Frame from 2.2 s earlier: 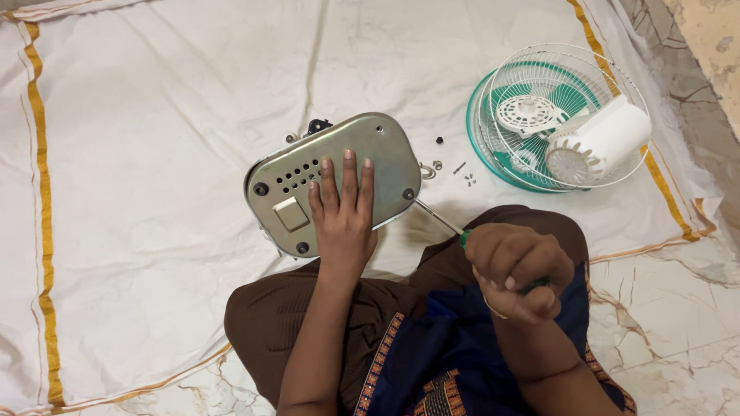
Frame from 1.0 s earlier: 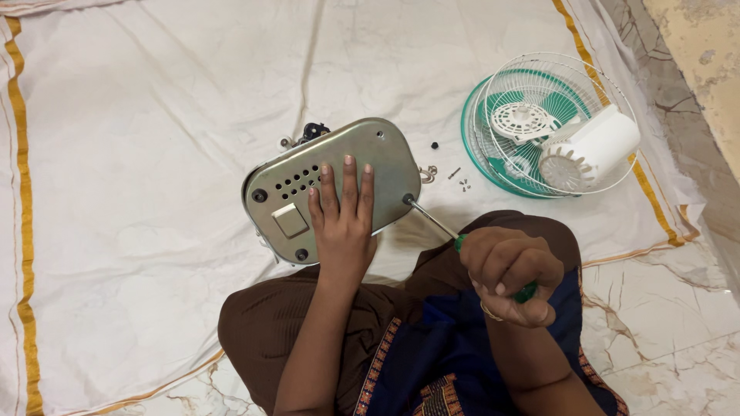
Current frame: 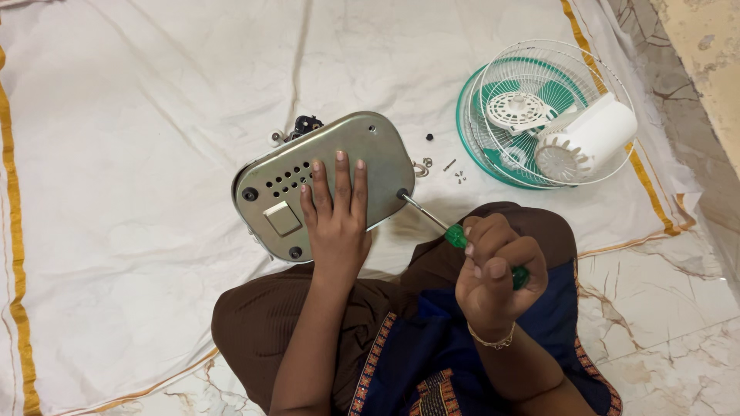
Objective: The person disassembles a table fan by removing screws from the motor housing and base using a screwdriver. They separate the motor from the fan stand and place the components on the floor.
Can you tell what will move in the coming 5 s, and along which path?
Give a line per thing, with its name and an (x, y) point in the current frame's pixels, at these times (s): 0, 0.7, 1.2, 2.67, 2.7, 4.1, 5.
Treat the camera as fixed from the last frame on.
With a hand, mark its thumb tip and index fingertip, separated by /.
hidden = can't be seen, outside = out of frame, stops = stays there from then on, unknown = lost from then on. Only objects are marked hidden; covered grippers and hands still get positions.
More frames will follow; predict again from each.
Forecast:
green-handled screwdriver: (457, 236) (443, 238) (442, 246) (451, 243) (449, 243) (443, 246) (455, 237)
right hand: (498, 265)/(494, 272) (462, 301)/(473, 292) (446, 300)/(455, 279) (468, 284)/(468, 272) (465, 283)/(469, 271) (493, 331)/(497, 279) (578, 283)/(511, 252)

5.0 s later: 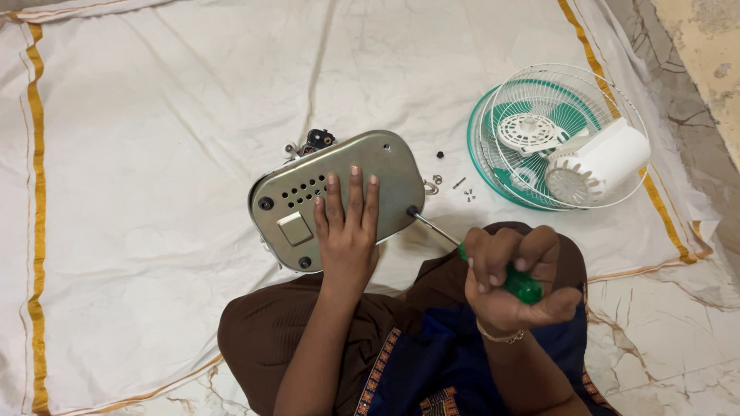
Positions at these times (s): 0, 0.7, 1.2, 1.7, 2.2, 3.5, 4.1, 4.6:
fan base with metal bottom plate: (336, 200) (336, 200) (336, 200) (336, 200) (336, 200) (337, 191) (338, 188) (339, 182)
green-handled screwdriver: (465, 251) (466, 246) (467, 251) (474, 246) (474, 250) (443, 251) (468, 242) (447, 171)
right hand: (587, 302)/(520, 268) (558, 331)/(509, 267) (496, 335)/(501, 280) (526, 302)/(511, 271) (531, 292)/(527, 263) (429, 255)/(431, 248) (424, 252)/(423, 246) (441, 176)/(448, 167)

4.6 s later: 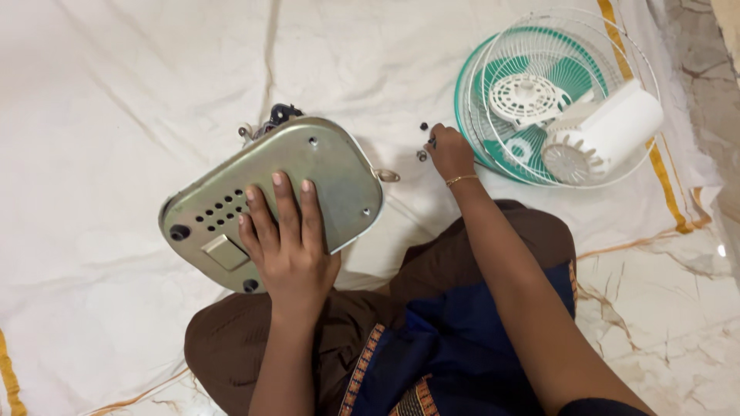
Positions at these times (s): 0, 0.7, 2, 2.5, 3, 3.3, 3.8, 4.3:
fan base with metal bottom plate: (273, 203) (270, 211) (283, 237) (293, 223) (301, 194) (315, 193) (326, 216) (335, 217)
green-handled screwdriver: (432, 142) (441, 150) (402, 256) (409, 239) (405, 218) (415, 226) (446, 352) (357, 359)
left hand: (323, 224)/(305, 182) (336, 223)/(302, 185) (170, 256)/(153, 220) (225, 237)/(204, 217) (256, 222)/(206, 177) (260, 215)/(243, 183) (264, 218)/(251, 187) (275, 223)/(264, 193)
right hand: (425, 148)/(434, 138) (423, 145)/(430, 139) (360, 247)/(371, 217) (368, 244)/(380, 201) (364, 210)/(392, 179) (387, 219)/(416, 193) (463, 370)/(514, 356) outside

